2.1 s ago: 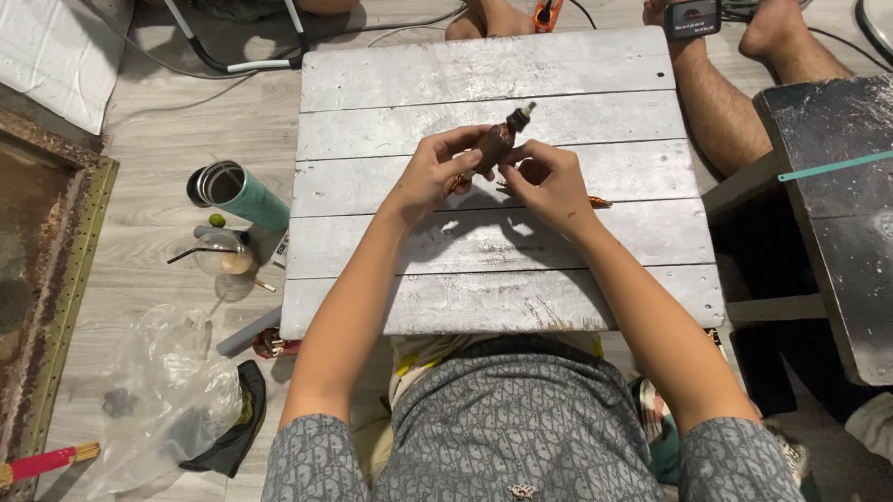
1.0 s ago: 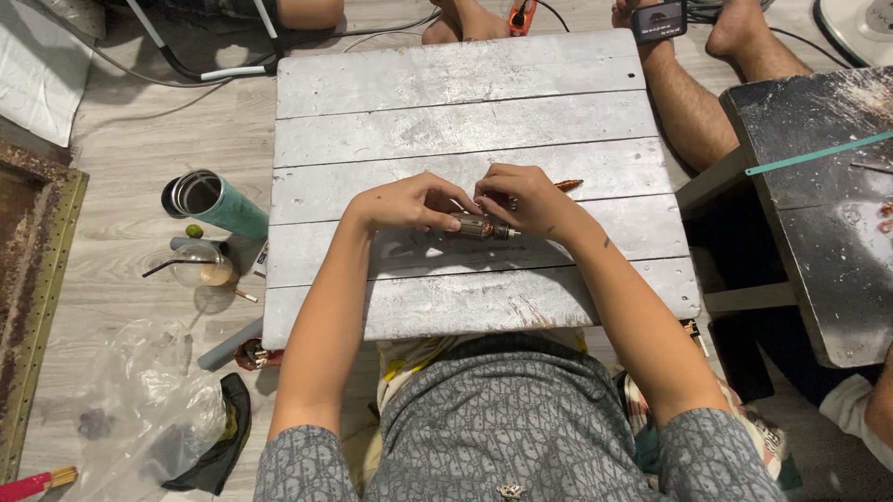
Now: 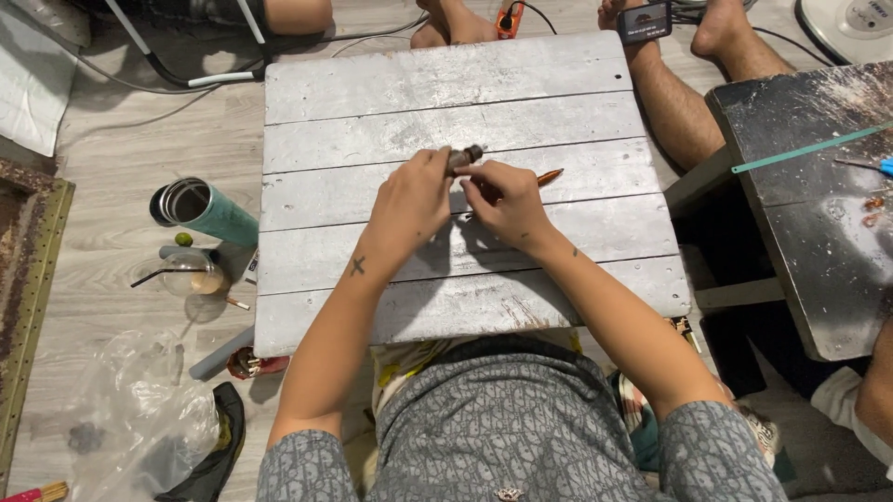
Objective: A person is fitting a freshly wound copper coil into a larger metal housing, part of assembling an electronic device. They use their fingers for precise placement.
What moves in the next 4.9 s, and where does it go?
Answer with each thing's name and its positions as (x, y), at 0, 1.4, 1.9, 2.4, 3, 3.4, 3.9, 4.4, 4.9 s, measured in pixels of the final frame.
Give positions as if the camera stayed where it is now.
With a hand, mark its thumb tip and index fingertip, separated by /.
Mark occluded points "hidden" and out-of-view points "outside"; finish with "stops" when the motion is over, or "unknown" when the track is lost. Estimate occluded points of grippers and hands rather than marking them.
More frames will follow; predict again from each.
copper-wound motor armature: (455, 162) (456, 223) (442, 222) (452, 165) (456, 153) (454, 149) (451, 153) (451, 179) (455, 216)
orange ballpoint pen: (540, 181) (511, 158) (507, 158) (507, 161) (507, 161) (516, 162) (523, 162) (529, 162) (540, 170)
left hand: (446, 186)/(449, 158) (440, 222)/(463, 210) (437, 225)/(451, 206) (438, 192)/(445, 163) (446, 160)/(460, 138) (446, 150)/(455, 130) (442, 154)/(458, 135) (444, 174)/(467, 161) (449, 212)/(471, 204)
right hand: (461, 181)/(455, 174) (460, 184)/(460, 187) (460, 190)/(453, 189) (459, 180)/(451, 174) (470, 171)/(457, 172) (465, 179)/(456, 177) (468, 183)/(461, 183) (468, 189)/(478, 194) (468, 173)/(464, 173)

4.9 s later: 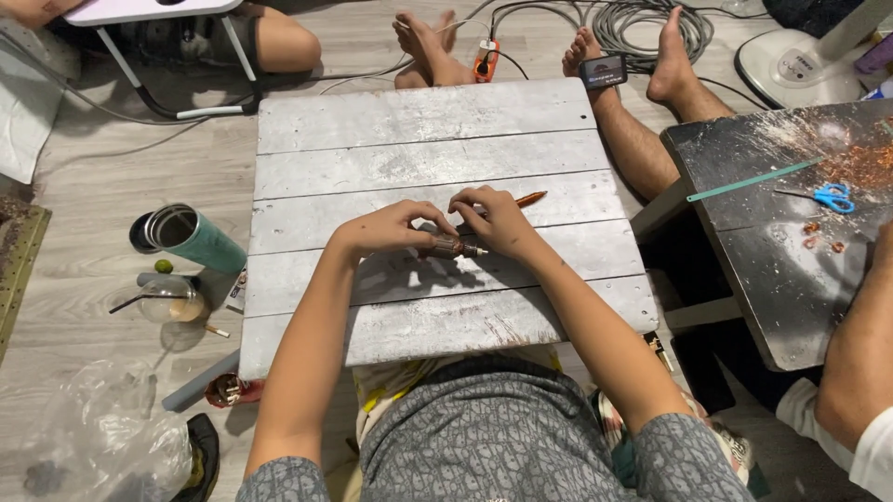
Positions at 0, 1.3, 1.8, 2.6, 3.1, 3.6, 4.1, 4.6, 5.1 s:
copper-wound motor armature: (441, 245) (434, 203) (412, 174) (359, 147) (366, 151) (394, 156) (409, 163) (432, 199) (439, 235)
orange ballpoint pen: (519, 204) (499, 182) (488, 190) (516, 190) (520, 191) (535, 195) (538, 197) stops
left hand: (436, 242)/(456, 235) (429, 215)/(441, 194) (412, 189)/(418, 159) (350, 150)/(351, 126) (358, 143)/(364, 133) (395, 156)/(390, 135) (416, 169)/(410, 141) (430, 205)/(440, 181) (450, 245)/(455, 226)
right hand: (453, 206)/(449, 206) (453, 208)/(447, 204) (476, 184)/(461, 160) (497, 191)/(486, 185) (502, 191)/(492, 184) (504, 191)/(495, 170) (424, 185)/(423, 187) (447, 202)/(457, 211) (448, 215)/(444, 214)

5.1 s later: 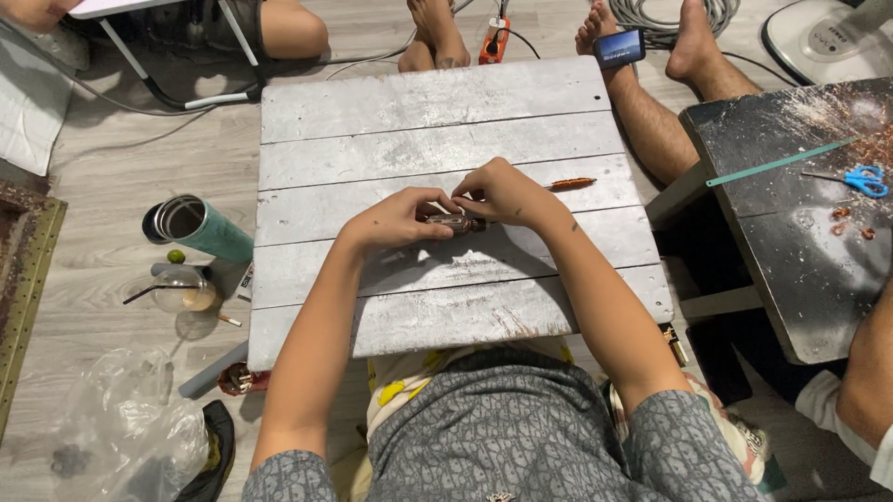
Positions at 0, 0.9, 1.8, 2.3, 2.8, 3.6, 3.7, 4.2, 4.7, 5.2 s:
copper-wound motor armature: (445, 223) (425, 171) (441, 184) (442, 226) (436, 226) (418, 165) (416, 164) (410, 156) (372, 145) (394, 152)
orange ballpoint pen: (550, 187) (531, 190) (534, 192) (524, 184) (524, 184) (542, 215) (557, 173) stops
left hand: (457, 234)/(462, 214) (436, 180)/(426, 153) (440, 191)/(448, 172) (455, 237)/(461, 215) (449, 237)/(452, 220) (424, 175)/(419, 149) (424, 173)/(421, 148) (414, 139)/(426, 139) (371, 129)/(384, 130) (408, 151)/(402, 138)
right hand: (454, 202)/(451, 201) (446, 179)/(444, 182) (452, 188)/(453, 187) (451, 187)/(448, 183) (454, 180)/(450, 180) (438, 185)/(443, 180) (440, 185)/(445, 178) (445, 180)/(450, 173) (468, 164)/(465, 159) (472, 173)/(462, 168)

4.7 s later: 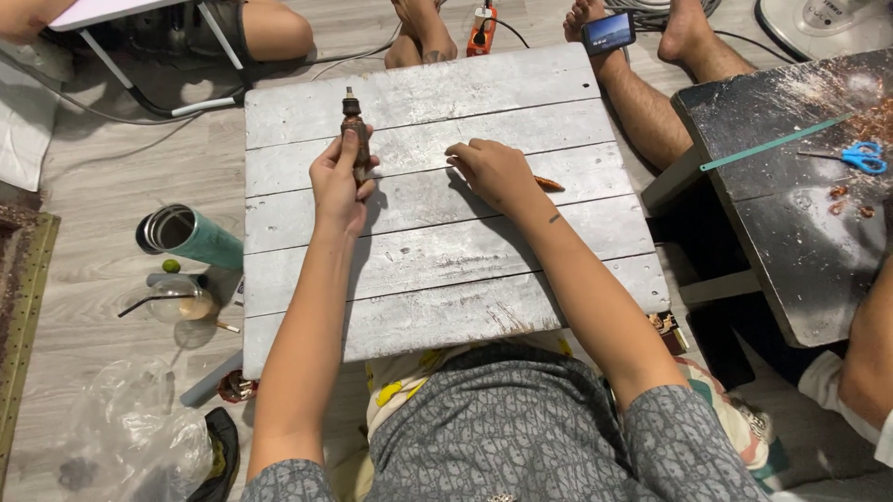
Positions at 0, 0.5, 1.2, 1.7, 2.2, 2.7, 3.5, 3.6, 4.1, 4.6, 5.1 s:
copper-wound motor armature: (354, 145) (378, 152) (407, 162) (411, 192) (375, 156) (379, 171) (397, 185) (394, 182) (372, 150) (368, 148) (361, 143)
left hand: (353, 129)/(367, 129) (392, 150)/(386, 136) (430, 167)/(419, 147) (429, 211)/(425, 179) (397, 155)/(391, 142) (402, 174)/(389, 157) (415, 201)/(411, 174) (408, 194)/(409, 169) (390, 152)/(383, 138) (380, 144)/(371, 135) (373, 140)/(360, 129)
right hand: (455, 160)/(452, 155) (460, 169)/(450, 164) (428, 162)/(419, 160) (479, 123)/(468, 125) (473, 129)/(462, 132) (476, 151)/(464, 98) (422, 191)/(409, 151) (424, 189)/(410, 150) (419, 185)/(424, 182) (409, 216)/(410, 216) (406, 214)/(406, 217)

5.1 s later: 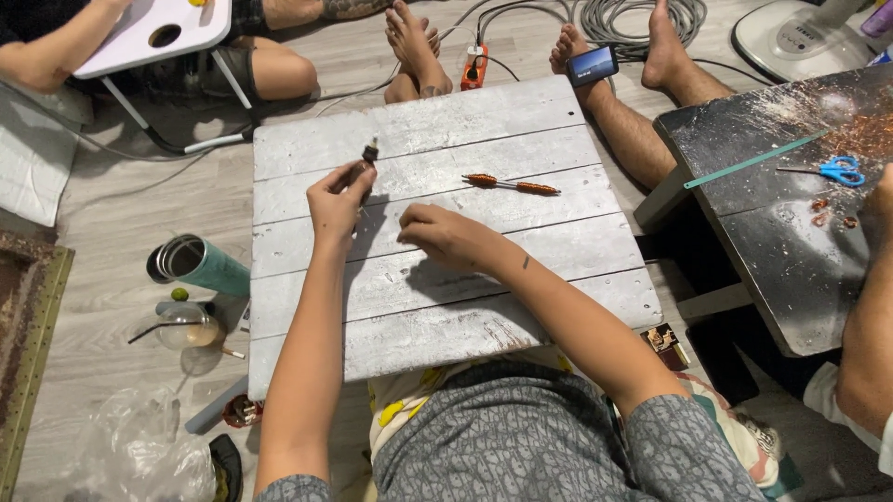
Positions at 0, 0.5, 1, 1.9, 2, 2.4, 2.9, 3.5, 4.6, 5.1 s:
copper-wound motor armature: (360, 174) (354, 170) (349, 174) (378, 177) (376, 175) (346, 172) (375, 194) stops
left hand: (371, 171)/(359, 162) (369, 164)/(354, 154) (358, 164)/(346, 161) (393, 173)/(372, 161) (392, 170)/(367, 163) (348, 156)/(340, 158) (389, 203)/(376, 188) (390, 218)/(375, 182) (409, 203)/(410, 221) (374, 200)/(382, 211)
right hand: (403, 238)/(402, 241) (402, 237)/(397, 239) (419, 215)/(415, 218) (414, 220)/(404, 213) (413, 225)/(406, 223) (431, 229)/(427, 224) (461, 189)/(457, 178) (499, 140)/(482, 136) (499, 132)/(505, 133) (532, 111)/(529, 120)

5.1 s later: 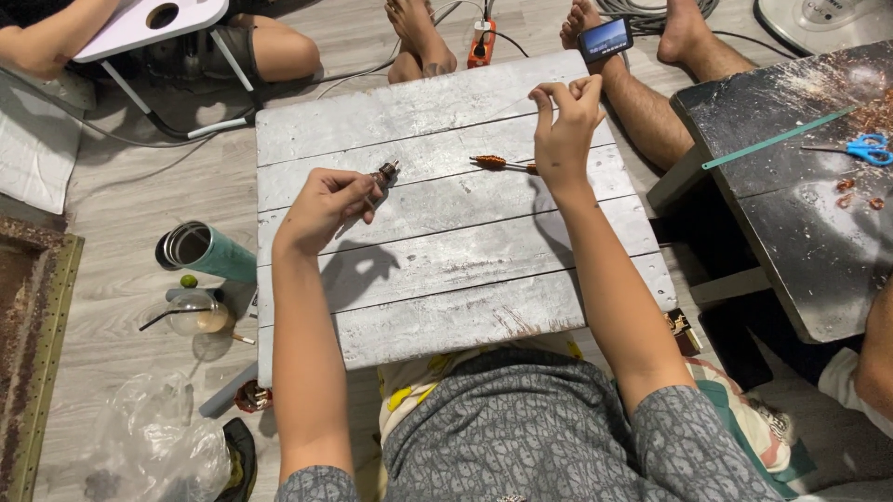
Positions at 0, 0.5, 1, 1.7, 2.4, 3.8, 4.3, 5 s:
copper-wound motor armature: (375, 185) (375, 185) (375, 185) (371, 190) (416, 174) (413, 162) (416, 175) (438, 209)
left hand: (374, 184)/(383, 195) (370, 167)/(384, 178) (399, 188)/(407, 200) (383, 205)/(362, 190) (437, 189)/(434, 179) (404, 165)/(415, 134) (405, 176)/(424, 158) (426, 206)/(455, 188)
right hand: (539, 87)/(536, 96) (540, 111)/(529, 68) (416, 197)/(405, 192) (429, 194)/(426, 189) (434, 173)/(439, 176) (434, 183)/(432, 179) (445, 189)/(443, 187) (466, 217)/(476, 215)

